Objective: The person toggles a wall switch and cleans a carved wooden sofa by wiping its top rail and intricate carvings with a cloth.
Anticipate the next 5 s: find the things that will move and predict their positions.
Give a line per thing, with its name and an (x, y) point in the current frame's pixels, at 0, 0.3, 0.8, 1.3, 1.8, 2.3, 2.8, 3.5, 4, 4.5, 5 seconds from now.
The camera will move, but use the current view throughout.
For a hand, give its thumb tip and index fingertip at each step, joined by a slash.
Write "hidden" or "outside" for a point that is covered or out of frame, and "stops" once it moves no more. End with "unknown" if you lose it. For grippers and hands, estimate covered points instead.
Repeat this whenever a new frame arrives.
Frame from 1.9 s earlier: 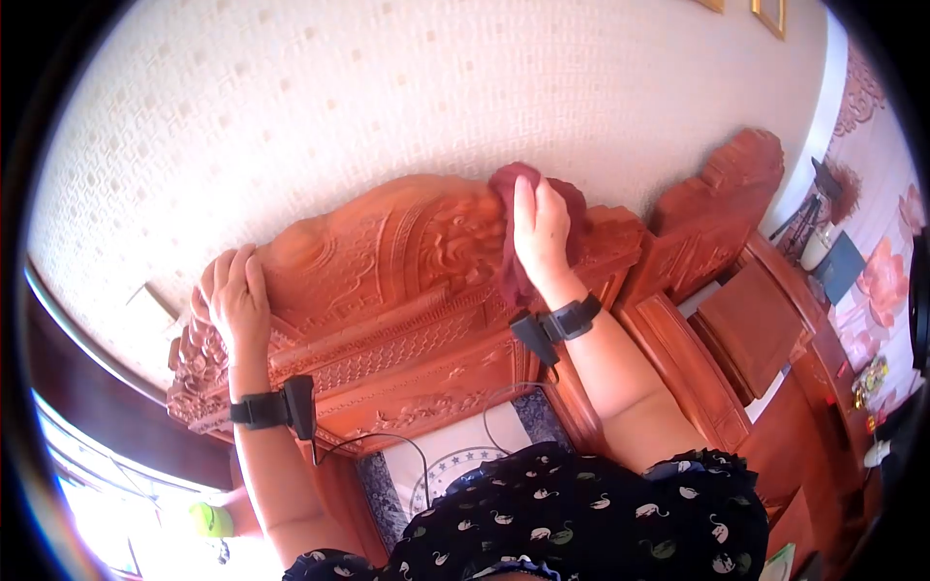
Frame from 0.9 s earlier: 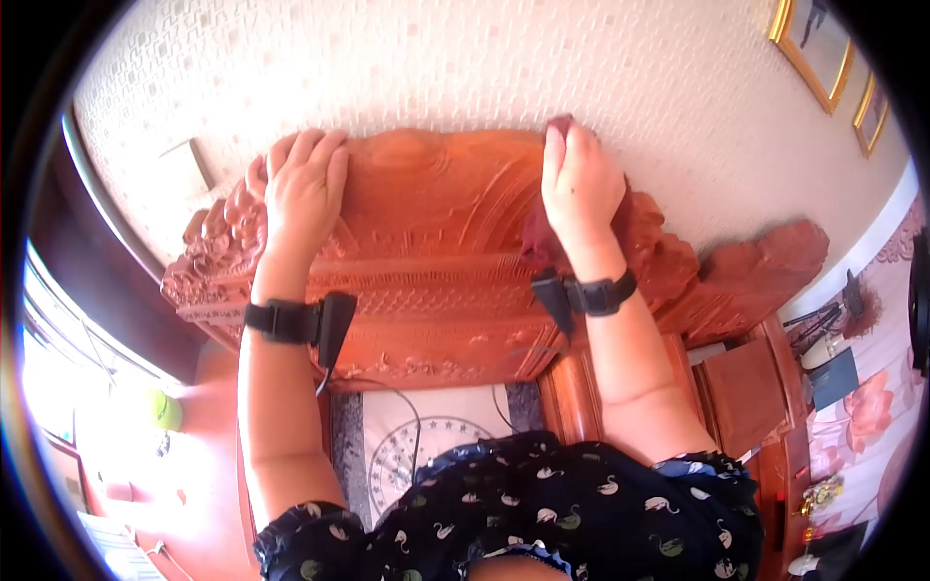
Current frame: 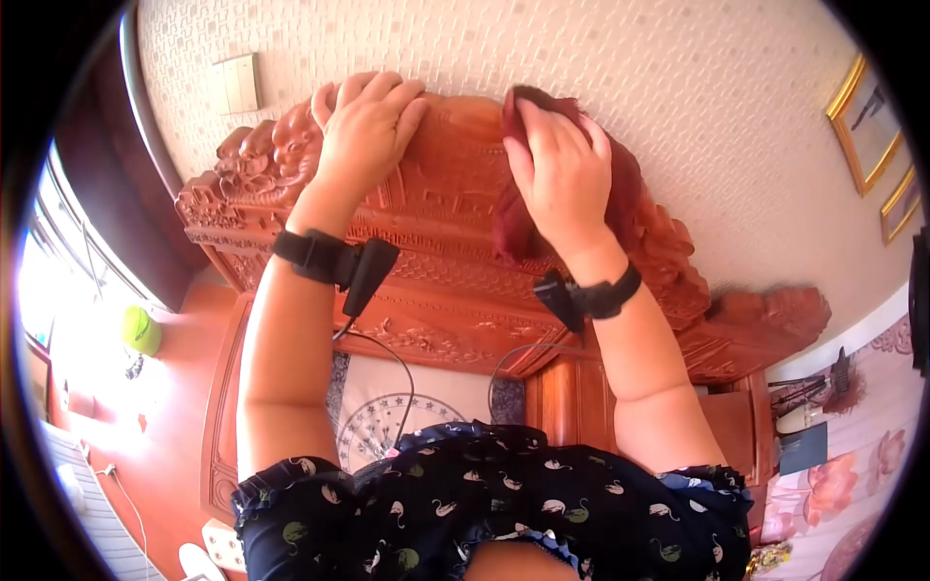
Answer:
dark red cloth: (564, 177) (527, 177) (523, 170) (533, 174) (622, 211) (620, 224) (603, 229) (615, 222) (619, 227) (620, 217) (619, 212)
left hand: (421, 103)/(420, 88) (422, 103)/(422, 91) (416, 103)/(415, 89) (412, 105)/(410, 86) (420, 104)/(419, 87) (417, 102)/(417, 85) (412, 104)/(417, 83) (234, 141)/(237, 125) (233, 112)/(239, 112) (237, 117)/(237, 114) (240, 106)/(235, 100)
right hand: (511, 143)/(524, 111) (504, 107)/(523, 112) (501, 91)/(521, 112) (508, 157)/(529, 116) (639, 186)/(651, 175) (646, 157)/(633, 174) (643, 153)/(631, 162) (656, 172)/(642, 176) (664, 178)/(650, 188) (656, 174)/(644, 193) (653, 175)/(643, 191)

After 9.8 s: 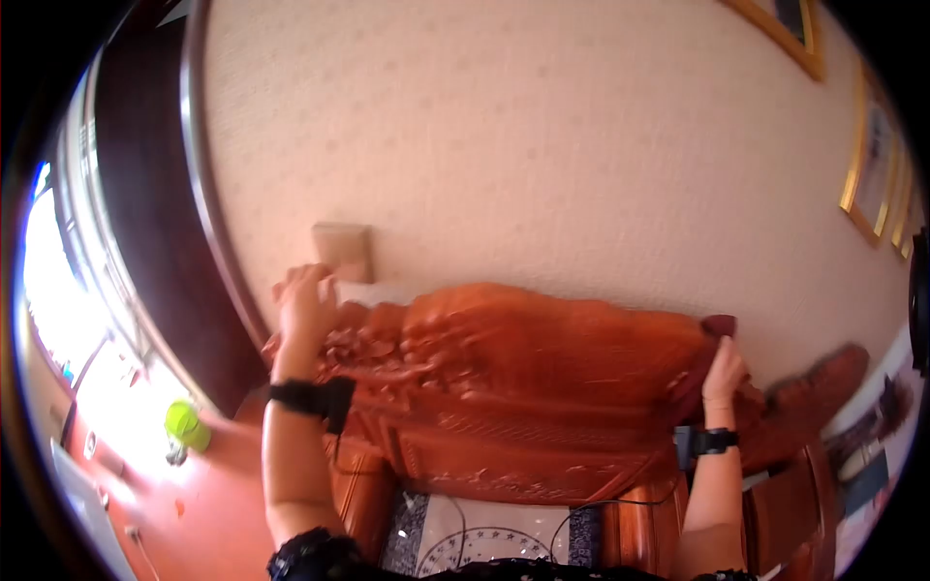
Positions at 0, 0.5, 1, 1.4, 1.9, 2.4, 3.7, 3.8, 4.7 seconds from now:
left hand: (328, 282)/(328, 274) (369, 281)/(355, 242) (369, 277)/(358, 234) (358, 277)/(342, 237) (387, 332)/(390, 307) (434, 329)/(435, 312) (286, 394)/(270, 371) (301, 357)/(283, 335) (336, 289)/(327, 280)

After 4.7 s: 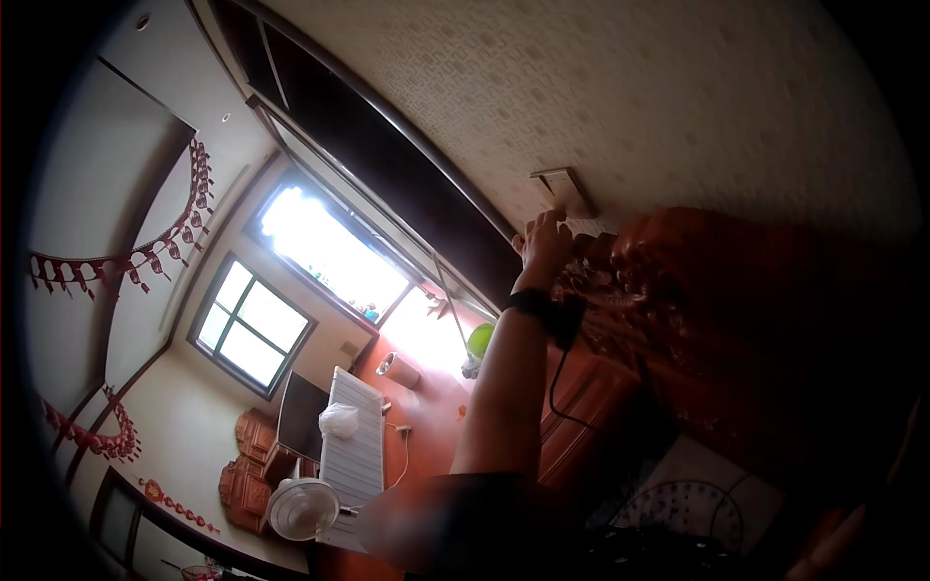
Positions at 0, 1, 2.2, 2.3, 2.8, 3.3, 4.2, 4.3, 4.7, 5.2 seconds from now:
dark red cloth: hidden hidden hidden hidden hidden (813, 278) (798, 336) (794, 317) (792, 301) (787, 312)
left hand: (564, 226)/(559, 218) (586, 228)/(558, 199) (598, 253)/(596, 226) (602, 256)/(597, 232) (626, 248)/(623, 225) stops

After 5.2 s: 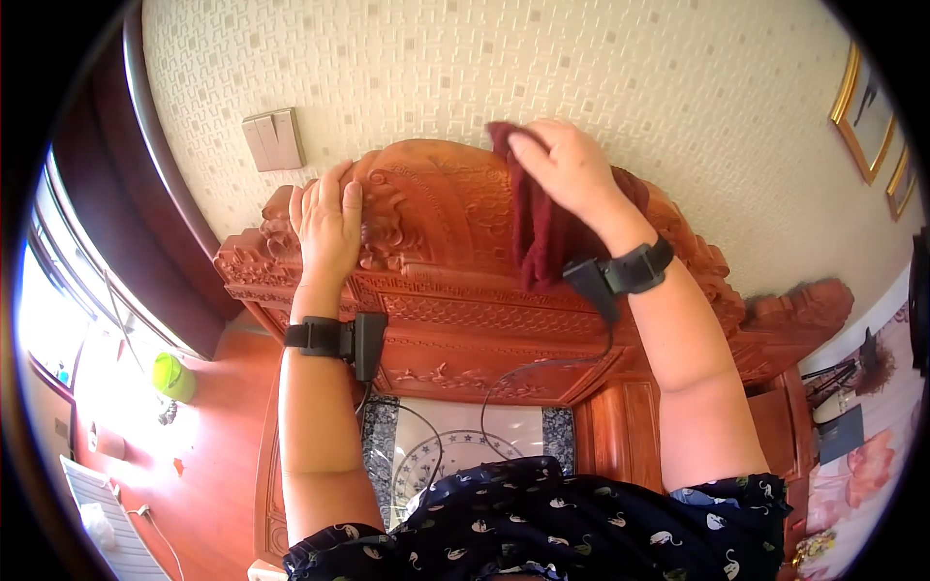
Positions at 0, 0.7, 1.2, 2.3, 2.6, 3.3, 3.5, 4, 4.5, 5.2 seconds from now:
dark red cloth: (541, 215) (761, 266) (652, 227) (729, 294) (706, 299) (711, 312) (704, 304) (700, 313) (724, 304) (655, 312)
left hand: (354, 185)/(347, 163) (349, 184)/(344, 164) (347, 184)/(346, 164) (629, 193)/(613, 171) stops
right hand: (520, 132)/(528, 144) (819, 235)/(788, 211) (562, 167)/(578, 180) (689, 238)/(695, 235) (669, 248)/(676, 243) (667, 253)/(674, 248) (669, 254)/(674, 255) (682, 253)/(690, 252) (677, 254)/(681, 248) (673, 247)/(678, 242)

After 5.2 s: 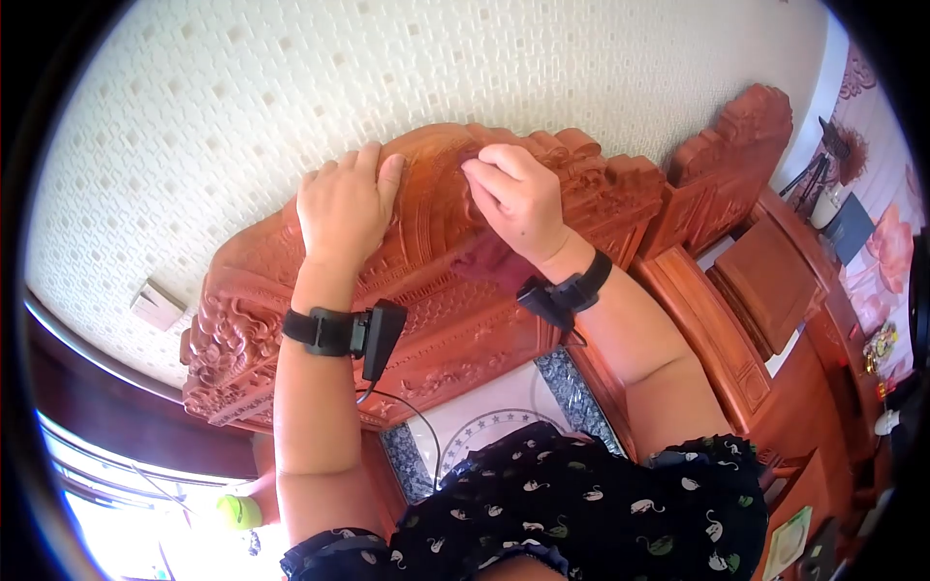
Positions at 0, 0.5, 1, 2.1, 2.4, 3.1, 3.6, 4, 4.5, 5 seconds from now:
dark red cloth: (494, 254) (528, 292) (532, 292) (497, 327) (503, 322) (555, 226) (503, 252) (469, 261) (485, 263) (484, 252)
left hand: (394, 159)/(372, 157) (392, 162)/(373, 147) (506, 320)/(491, 283) (496, 291)/(476, 272) (494, 280)/(481, 259) (365, 169)/(353, 150) (364, 168)/(355, 161) (364, 169)/(354, 162) unknown
right hand: (475, 175)/(473, 168) (544, 206)/(539, 201) (567, 202)/(551, 190) (507, 303)/(521, 291) (514, 279)/(525, 271) (477, 194)/(482, 180) (504, 202)/(493, 187) (471, 192)/(463, 176) (484, 195)/(475, 178) (476, 189)/(464, 173)

